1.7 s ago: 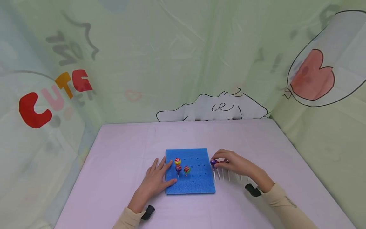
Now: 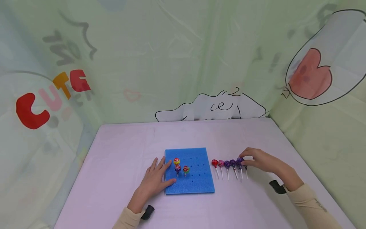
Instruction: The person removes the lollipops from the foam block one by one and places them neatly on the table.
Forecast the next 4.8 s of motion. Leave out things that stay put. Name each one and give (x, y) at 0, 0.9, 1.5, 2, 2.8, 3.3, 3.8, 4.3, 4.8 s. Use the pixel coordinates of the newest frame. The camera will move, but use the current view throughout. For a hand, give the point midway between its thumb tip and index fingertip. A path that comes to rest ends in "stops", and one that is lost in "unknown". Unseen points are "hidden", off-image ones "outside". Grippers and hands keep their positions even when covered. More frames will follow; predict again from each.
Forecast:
purple lollipop: (240, 162) (253, 164) stops
right hand: (247, 161) (262, 162) (260, 163) (259, 161) (236, 159) (224, 163) (208, 166) (195, 170) (194, 169)

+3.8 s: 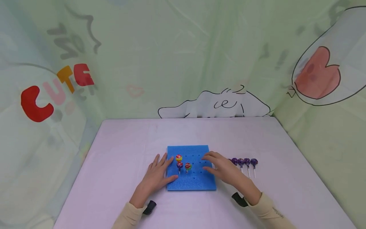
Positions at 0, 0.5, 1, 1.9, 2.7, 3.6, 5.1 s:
green lollipop: (188, 167) (188, 167) (188, 166) (194, 163) (217, 163) (248, 164) (262, 163)
right hand: (211, 164) (197, 167) (196, 167) (202, 162) (225, 161) (256, 162) (267, 162)

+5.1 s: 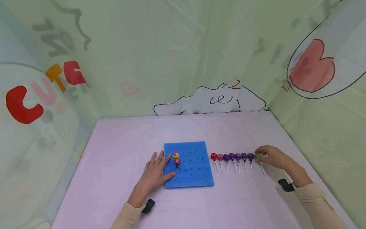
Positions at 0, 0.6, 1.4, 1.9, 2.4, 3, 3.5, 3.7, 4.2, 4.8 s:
yellow lollipop: (176, 156) (176, 156) (176, 156) (176, 156) (176, 156) (177, 156) (181, 152) (184, 153) (189, 154) (200, 154)
right hand: (263, 157) (249, 151) (215, 154) (194, 156) (185, 155) (185, 155) (190, 152) (192, 153) (197, 153) (209, 152)

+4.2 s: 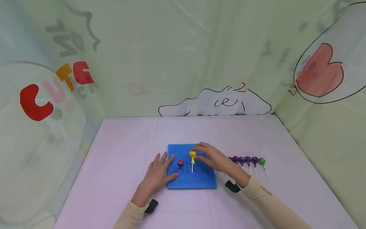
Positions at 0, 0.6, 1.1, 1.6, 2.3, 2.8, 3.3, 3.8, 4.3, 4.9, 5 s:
yellow lollipop: (193, 156) (204, 156) (214, 157) (223, 157) (238, 157) (246, 157) (255, 158) (264, 158) (272, 161) (268, 161) (267, 160)
right hand: (201, 154) (212, 154) (223, 156) (232, 157) (246, 156) (254, 156) (262, 157) (271, 158) (279, 161) (276, 159) (275, 159)

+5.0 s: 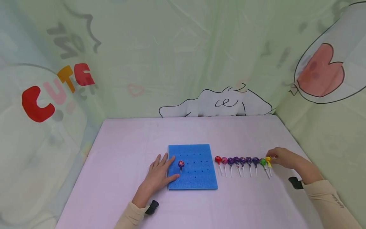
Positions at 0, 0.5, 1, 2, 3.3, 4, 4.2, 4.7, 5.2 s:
purple lollipop: (181, 165) (181, 165) (181, 165) (181, 165) (181, 164) (183, 160) (184, 159) (188, 160) (196, 161)
right hand: (276, 160) (276, 159) (266, 155) (227, 159) (190, 164) (191, 159) (193, 159) (197, 159) (204, 161)

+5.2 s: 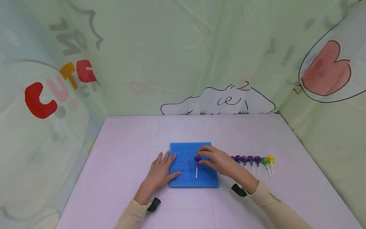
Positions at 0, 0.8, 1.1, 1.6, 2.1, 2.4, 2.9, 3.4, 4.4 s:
purple lollipop: (197, 160) (213, 159) (218, 159) (227, 160) (237, 160) (244, 160) (253, 160) (264, 160) (279, 161)
right hand: (206, 159) (222, 159) (227, 158) (237, 159) (247, 160) (253, 160) (261, 160) (271, 160) (287, 160)

